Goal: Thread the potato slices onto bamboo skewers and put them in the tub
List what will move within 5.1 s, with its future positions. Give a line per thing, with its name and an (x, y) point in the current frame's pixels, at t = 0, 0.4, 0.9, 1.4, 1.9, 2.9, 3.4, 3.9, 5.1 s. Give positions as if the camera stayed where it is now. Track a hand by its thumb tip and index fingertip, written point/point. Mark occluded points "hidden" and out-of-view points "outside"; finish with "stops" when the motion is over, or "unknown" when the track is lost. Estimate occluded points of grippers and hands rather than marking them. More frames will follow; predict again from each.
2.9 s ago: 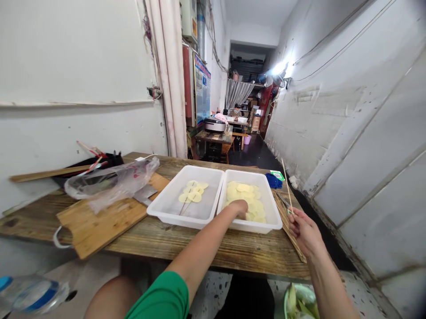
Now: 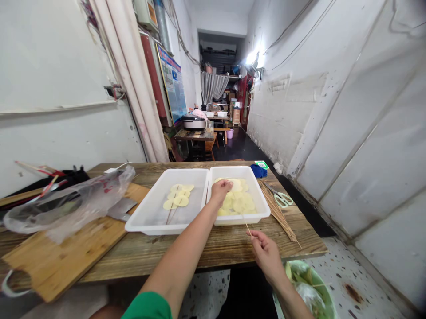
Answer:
bamboo skewer: (243, 214) (242, 214) (243, 213) (242, 213) (242, 212) (242, 210) (238, 208) (238, 202) (250, 184)
round potato slice: (236, 184) (236, 185) (237, 185) (234, 186) (234, 185) (235, 186) (231, 187) (238, 192) (250, 186)
left hand: (234, 182)/(231, 183) (234, 183)/(232, 183) (236, 182)/(232, 184) (230, 180)/(227, 182) (230, 183)/(228, 183) (234, 182)/(230, 186) (230, 178)/(234, 180) (239, 185)/(241, 186) (245, 179)/(243, 188)
right hand: (249, 235)/(245, 234) (248, 233)/(244, 232) (246, 229)/(242, 227) (248, 234)/(244, 229) (249, 235)/(244, 228) (248, 230)/(243, 223) (242, 228)/(238, 223) (240, 212)/(236, 211) (253, 198)/(249, 196)

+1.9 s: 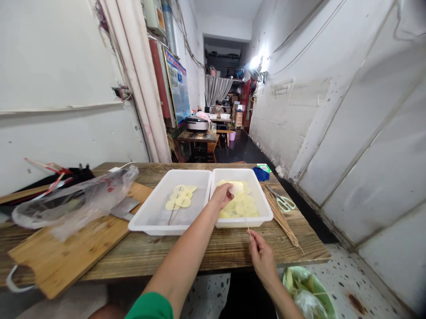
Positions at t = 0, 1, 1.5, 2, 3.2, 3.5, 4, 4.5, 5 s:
bamboo skewer: (244, 215) (244, 213) (240, 211) (241, 204) (253, 187) (250, 189) (246, 189) (248, 187) (252, 187)
round potato slice: (237, 188) (238, 188) (234, 190) (241, 195) (253, 189) (251, 188) (248, 189) (249, 188) (251, 186)
left hand: (233, 185)/(231, 185) (236, 184)/(233, 188) (233, 180)/(237, 183) (242, 188)/(244, 188) (247, 181)/(246, 191) (251, 182)/(256, 185) (250, 185)/(252, 186) (252, 188)/(251, 188) (248, 182)/(253, 185)
right hand: (251, 238)/(246, 231) (250, 234)/(246, 226) (245, 231)/(240, 226) (243, 215)/(239, 213) (256, 201)/(251, 199) (253, 198)/(247, 199) (250, 199)/(245, 200) (251, 198)/(246, 200) (254, 196)/(250, 199)

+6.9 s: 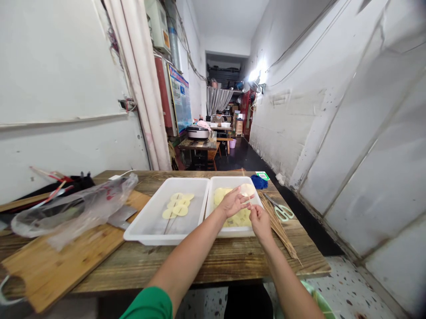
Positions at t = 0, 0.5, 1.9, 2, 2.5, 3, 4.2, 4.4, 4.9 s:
bamboo skewer: (249, 197) hidden (243, 212) stops
round potato slice: (247, 190) hidden (244, 212) stops
left hand: (243, 190)/(244, 188) (241, 212)/(237, 209) (230, 186)/(231, 188) (231, 186)/(232, 188) (232, 186)/(232, 190) (231, 187)/(231, 191) (231, 187)/(230, 188) stops

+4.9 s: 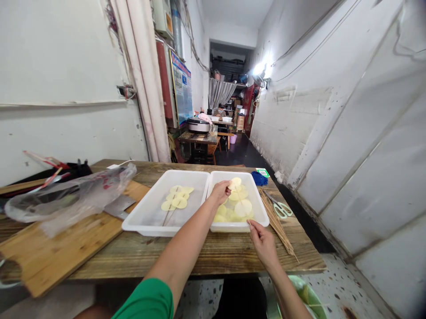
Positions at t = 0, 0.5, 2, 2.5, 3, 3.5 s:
bamboo skewer: (244, 207) (241, 209) (235, 207) (237, 205) stops
round potato slice: (244, 208) (241, 209) (234, 206) (236, 205) stops
round potato slice: (235, 183) (232, 184) (229, 183) (231, 183) (229, 185) (236, 192)
left hand: (231, 183)/(230, 182) (230, 183)/(226, 184) (224, 176)/(233, 178) (230, 177)/(234, 179) (231, 179)/(230, 180) (239, 185)/(239, 185)
right hand: (251, 227)/(246, 221) (248, 228)/(243, 221) (239, 223)/(234, 220) (240, 221)/(235, 219) unknown

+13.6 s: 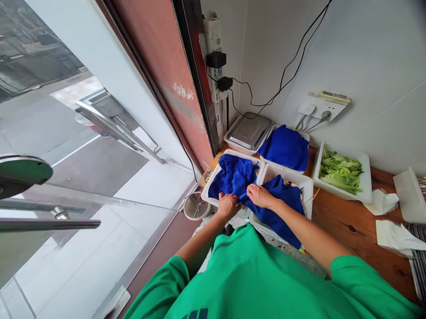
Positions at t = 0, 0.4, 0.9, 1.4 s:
blue cloth: (233, 178) (238, 172) (243, 161) (236, 176)
left hand: (241, 205)/(235, 204) (229, 188)/(232, 180) (223, 154)/(223, 151) (221, 196)/(220, 192)
right hand: (248, 193)/(247, 195) (254, 177)/(253, 179) (262, 152)/(262, 154) (255, 194)/(254, 197)

